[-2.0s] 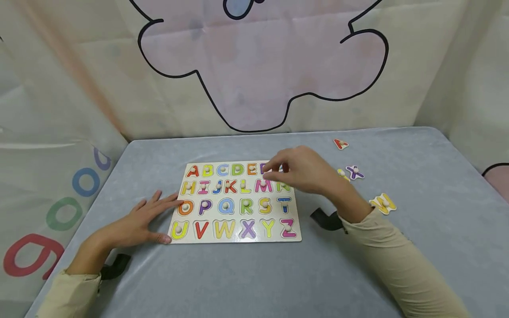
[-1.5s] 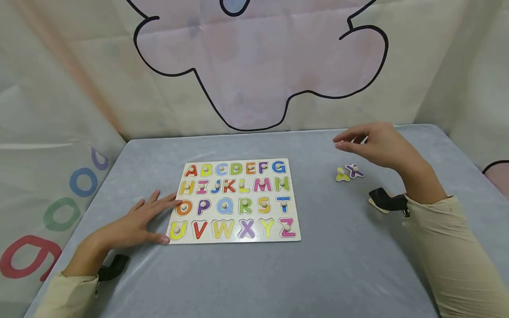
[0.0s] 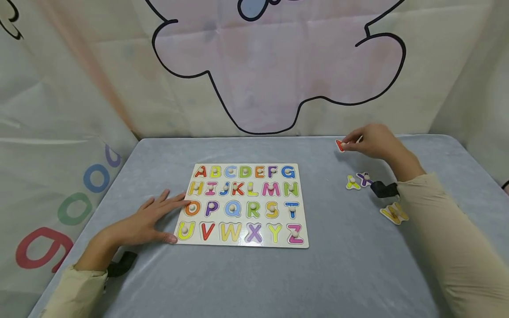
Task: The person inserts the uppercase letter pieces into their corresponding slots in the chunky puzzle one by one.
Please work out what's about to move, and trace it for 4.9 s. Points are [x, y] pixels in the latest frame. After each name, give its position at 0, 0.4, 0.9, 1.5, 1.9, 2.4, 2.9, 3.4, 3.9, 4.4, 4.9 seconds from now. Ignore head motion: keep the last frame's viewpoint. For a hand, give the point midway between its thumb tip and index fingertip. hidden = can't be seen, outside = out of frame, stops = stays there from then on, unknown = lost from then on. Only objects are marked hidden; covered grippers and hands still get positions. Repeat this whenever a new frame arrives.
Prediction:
red letter V piece: [340, 146] [318, 165] [316, 176] [316, 175] [317, 177] [318, 178] [281, 179] [212, 213] [205, 232] [205, 231] hidden
right hand: [348, 147] [326, 166] [323, 176] [324, 176] [323, 177] [324, 178] [285, 182] [215, 214] [209, 233] [212, 230] unknown

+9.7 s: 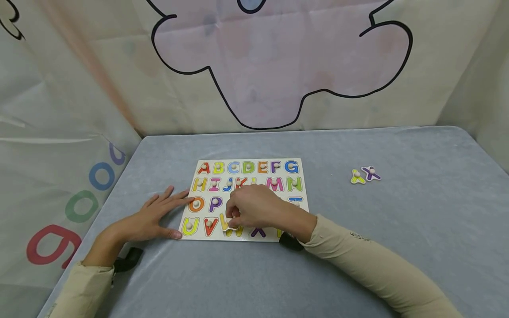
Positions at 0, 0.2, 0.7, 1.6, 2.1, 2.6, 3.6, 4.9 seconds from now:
purple letter X piece: [371, 173] [371, 173] [371, 173] [371, 173] [371, 173] [371, 173] [370, 172] [292, 192]
right hand: [233, 226] [235, 228] [235, 231] [261, 208] [327, 163] [366, 166] [375, 172] [292, 194]

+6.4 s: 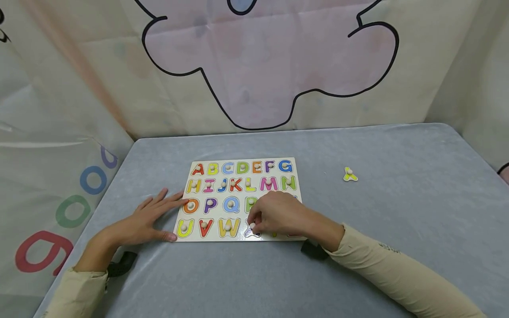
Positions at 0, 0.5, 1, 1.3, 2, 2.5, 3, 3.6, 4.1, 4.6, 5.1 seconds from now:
yellow letter Y piece: [350, 175] [350, 175] [350, 175] [350, 175] [347, 176] [335, 171] [333, 169] [322, 171] [290, 199] [273, 224] [273, 228]
right hand: [254, 231] [271, 206] [315, 183] [340, 176] [351, 175] [344, 174] [341, 173] [327, 175] [294, 201] [277, 226] [278, 232]

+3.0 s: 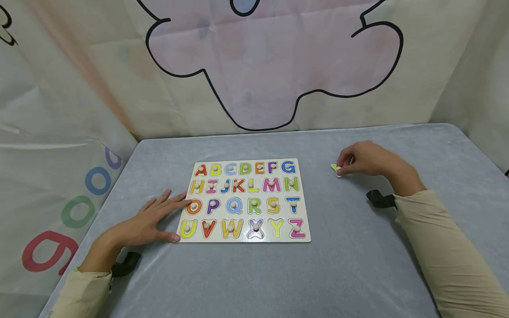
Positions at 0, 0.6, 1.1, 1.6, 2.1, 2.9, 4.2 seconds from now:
yellow letter Y piece: [336, 170] [325, 172] [293, 200] [276, 225] stops
right hand: [344, 174] [331, 176] [297, 202] [280, 227] [281, 233] [303, 236] unknown

